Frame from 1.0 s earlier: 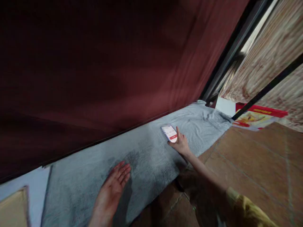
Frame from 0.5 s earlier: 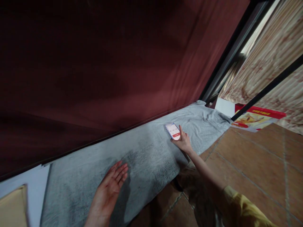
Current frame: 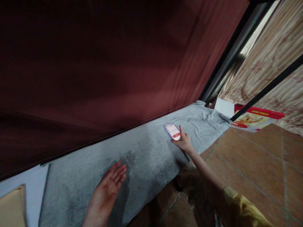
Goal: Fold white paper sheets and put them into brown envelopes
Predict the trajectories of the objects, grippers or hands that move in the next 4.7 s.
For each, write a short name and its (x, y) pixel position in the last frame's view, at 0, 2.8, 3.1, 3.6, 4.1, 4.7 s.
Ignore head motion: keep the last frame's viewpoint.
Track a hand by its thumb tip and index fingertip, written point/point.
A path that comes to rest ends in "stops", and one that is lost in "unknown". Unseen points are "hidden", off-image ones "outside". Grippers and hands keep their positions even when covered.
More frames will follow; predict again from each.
brown envelope: (12, 210) outside outside (98, 203) (107, 198) (105, 199)
left hand: (115, 171)/(119, 164) outside (66, 217)/(74, 201) (110, 193)/(98, 174) (126, 197)/(108, 172) (121, 200)/(112, 172)
right hand: (173, 141)/(180, 126) (128, 176)/(122, 170) (122, 171)/(120, 161) (122, 166)/(122, 169) (132, 170)/(131, 172) (130, 173)/(132, 170)

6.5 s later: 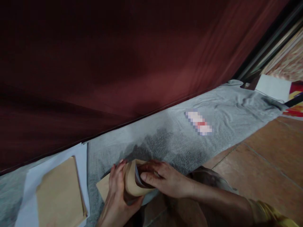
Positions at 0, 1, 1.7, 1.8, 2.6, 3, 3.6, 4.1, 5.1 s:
brown envelope: (127, 182) (104, 190) outside outside outside outside outside (44, 221) (42, 216)
small folded white paper: (139, 177) (145, 149) (140, 159) (138, 164) (108, 175) (89, 164) (2, 226) stops
white paper sheet: (30, 195) (30, 195) (30, 195) (30, 195) (30, 195) (30, 195) (30, 195) (68, 182) (93, 169)
left hand: (138, 186)/(125, 165) (123, 188)/(116, 163) (24, 219)/outside (17, 222)/outside (33, 203)/outside outside outside (57, 192)/(22, 194) (81, 171)/(84, 165)
right hand: (141, 177)/(134, 180) (157, 141)/(160, 144) (149, 148)/(151, 148) (146, 151)/(148, 152) (109, 155)/(111, 155) (92, 146)/(96, 145) (62, 171)/(61, 167) (82, 168)/(80, 172) (124, 140)/(129, 138)

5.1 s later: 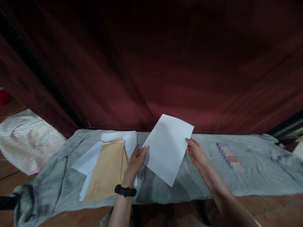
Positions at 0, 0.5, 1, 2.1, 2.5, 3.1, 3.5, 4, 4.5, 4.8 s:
white paper sheet: (167, 148) (181, 166) (185, 161) (185, 154) (182, 156) stops
left hand: (145, 148)/(139, 146) (161, 172)/(161, 161) (160, 171)/(159, 167) (165, 162)/(162, 168) (162, 159)/(159, 165) (160, 155)/(159, 160) stops
right hand: (186, 139)/(186, 140) (196, 158)/(194, 151) (200, 192)/(186, 175) (193, 160)/(190, 159) (190, 158)/(190, 162) (190, 156)/(192, 162) (190, 157)/(190, 162) (190, 157)/(189, 162) (189, 157)/(188, 161) (190, 158)/(192, 157)

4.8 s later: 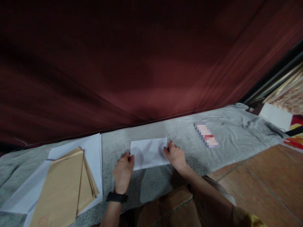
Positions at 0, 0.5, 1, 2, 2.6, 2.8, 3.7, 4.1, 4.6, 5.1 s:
white paper sheet: (150, 153) (150, 153) (150, 153) (148, 154) (149, 154) (149, 154) (149, 155) (149, 154) (148, 139) (148, 154)
left hand: (132, 157)/(131, 160) (132, 157)/(130, 159) (140, 156)/(144, 146) (161, 155)/(160, 144) (159, 160)/(161, 146) (156, 159)/(158, 145) (138, 161)/(134, 149) (153, 174)/(157, 161) (138, 154)/(138, 156) (140, 157)/(137, 158)
right hand: (166, 148)/(169, 146) (166, 150)/(159, 144) (166, 150)/(159, 145) (165, 151)/(159, 145) (152, 151)/(151, 143) (152, 152)/(151, 143) (157, 158)/(159, 145) (163, 157)/(161, 147) (176, 136)/(171, 136) (169, 141)/(158, 148)

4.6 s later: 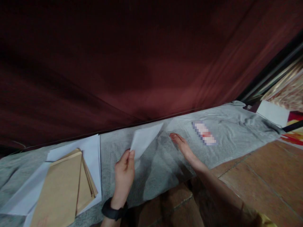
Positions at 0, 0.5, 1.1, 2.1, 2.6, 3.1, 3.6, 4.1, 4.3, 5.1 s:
white paper sheet: (145, 139) (147, 153) (147, 160) (148, 157) (146, 150) (160, 158) (157, 164) stops
left hand: (135, 154)/(136, 155) (138, 157)/(135, 157) (126, 155)/(124, 154) (129, 158)/(125, 159) (121, 156)/(118, 155) (159, 191)/(165, 185) (155, 165)/(151, 152) (156, 164)/(153, 151) (155, 163)/(152, 151) (156, 177)/(154, 161)
right hand: (173, 135)/(169, 135) (166, 140)/(156, 147) (161, 153)/(157, 150) (164, 146)/(163, 149) (167, 141)/(166, 141) unknown

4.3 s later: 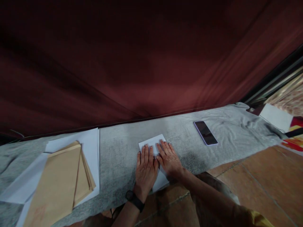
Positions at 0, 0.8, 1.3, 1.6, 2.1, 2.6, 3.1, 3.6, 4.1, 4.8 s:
white paper sheet: (156, 161) (155, 161) (158, 162) (158, 159) (155, 153) (155, 151) stops
left hand: (154, 160)/(152, 148) (154, 174)/(153, 158) (149, 191)/(160, 174) (148, 183)/(160, 171) (143, 172)/(150, 164) (148, 164)/(149, 160) (147, 165)/(149, 161) (145, 157)/(145, 160) (143, 153)/(143, 158) (143, 154)/(143, 159)
right hand: (158, 157)/(157, 145) (158, 157)/(158, 145) (161, 153)/(161, 144) (163, 152)/(161, 144) (174, 155)/(164, 151) (166, 156)/(163, 155) (167, 155)/(167, 158) (168, 150)/(167, 153) (167, 147)/(169, 152) (167, 147)/(168, 152)

